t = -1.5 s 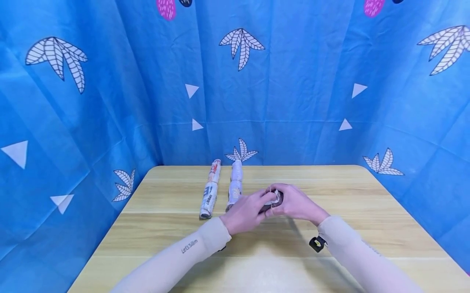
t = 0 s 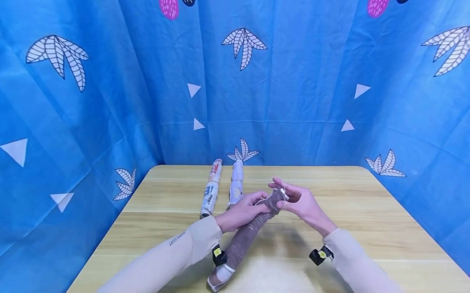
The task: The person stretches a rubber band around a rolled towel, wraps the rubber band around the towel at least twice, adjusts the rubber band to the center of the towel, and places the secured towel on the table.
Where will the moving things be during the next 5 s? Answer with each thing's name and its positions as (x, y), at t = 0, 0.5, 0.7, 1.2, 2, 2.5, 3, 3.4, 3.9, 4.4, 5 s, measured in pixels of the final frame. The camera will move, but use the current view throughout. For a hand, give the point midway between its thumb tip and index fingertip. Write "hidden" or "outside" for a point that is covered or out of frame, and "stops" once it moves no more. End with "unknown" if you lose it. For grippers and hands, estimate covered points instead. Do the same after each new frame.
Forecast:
brown rolled towel with white trim: (248, 232) (247, 231) (244, 230) (256, 206) (264, 205) (253, 206) (255, 205) (262, 211) (272, 208) (265, 207) (255, 205)
thin rubber band: (283, 194) (272, 203) (267, 208) (269, 205) (272, 205) (267, 205) (269, 202) (275, 205) (274, 203) (274, 201) (265, 204)
left hand: (269, 207) (267, 213) (266, 212) (265, 206) (264, 216) (258, 210) (263, 206) (271, 208) (270, 212) (260, 214) (262, 207)
right hand: (272, 192) (264, 208) (265, 210) (268, 202) (271, 199) (269, 196) (269, 195) (273, 195) (273, 198) (276, 195) (270, 199)

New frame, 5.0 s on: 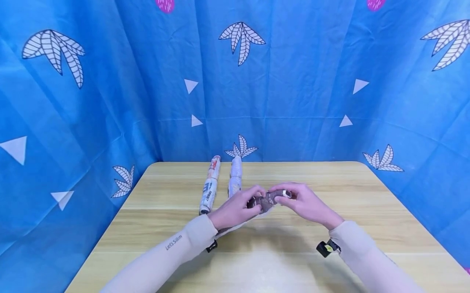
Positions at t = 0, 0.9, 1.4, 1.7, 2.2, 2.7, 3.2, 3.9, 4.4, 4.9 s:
left hand: (261, 204) (263, 211) (259, 214) (261, 208) (265, 205) (262, 207) (257, 210) (259, 202) (262, 205) (257, 207)
right hand: (270, 196) (268, 196) (279, 190) (274, 187) (271, 196) (270, 197) (272, 192) (268, 197) (272, 193) (276, 189)

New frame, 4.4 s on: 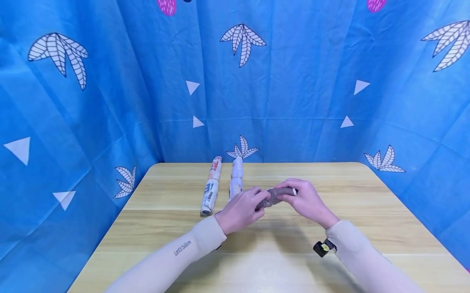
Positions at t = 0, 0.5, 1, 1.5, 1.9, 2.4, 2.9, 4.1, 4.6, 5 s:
left hand: (263, 206) (259, 208) (259, 206) (263, 204) (260, 208) (254, 205) (259, 203) (260, 212) (253, 214) (253, 206)

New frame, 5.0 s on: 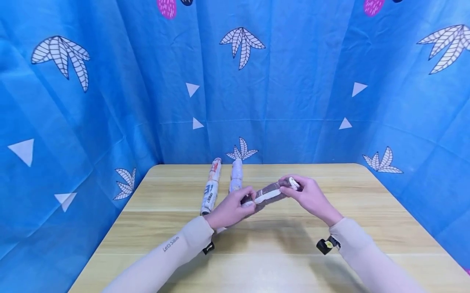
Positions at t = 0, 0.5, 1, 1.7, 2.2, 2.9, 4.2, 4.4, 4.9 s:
brown rolled towel with white trim: (251, 202) (253, 206) (261, 204) (262, 203) (259, 206) (261, 210) (258, 200) stops
thin rubber band: (258, 199) (262, 202) (265, 200) (263, 201) (262, 203) (269, 204) (260, 198) (260, 199) (261, 195)
left hand: (252, 205) (259, 209) (259, 208) (257, 209) (257, 205) (261, 213) (258, 201) stops

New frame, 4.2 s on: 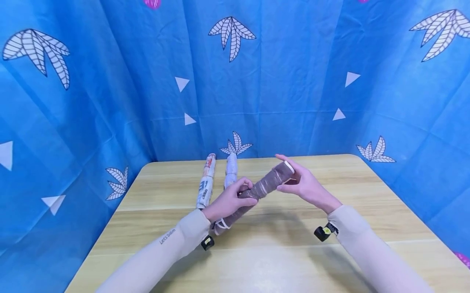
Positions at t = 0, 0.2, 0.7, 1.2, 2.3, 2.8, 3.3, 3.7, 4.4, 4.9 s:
brown rolled towel with white trim: (253, 195) (253, 196) (253, 193) (256, 194) (258, 190) (256, 188) (258, 189) (258, 186) (252, 183) (250, 182)
thin rubber band: (254, 193) (254, 194) (255, 190) (257, 191) (260, 182) (256, 182) (258, 181) (258, 181) (251, 177) (249, 176)
left hand: (252, 196) (253, 196) (252, 197) (251, 204) (255, 185) (251, 180) (249, 183) (246, 187) (240, 193) (239, 194)
right hand: (273, 173) (272, 177) (274, 176) (274, 179) (271, 165) (257, 172) (256, 174) (256, 173) (252, 172) (249, 170)

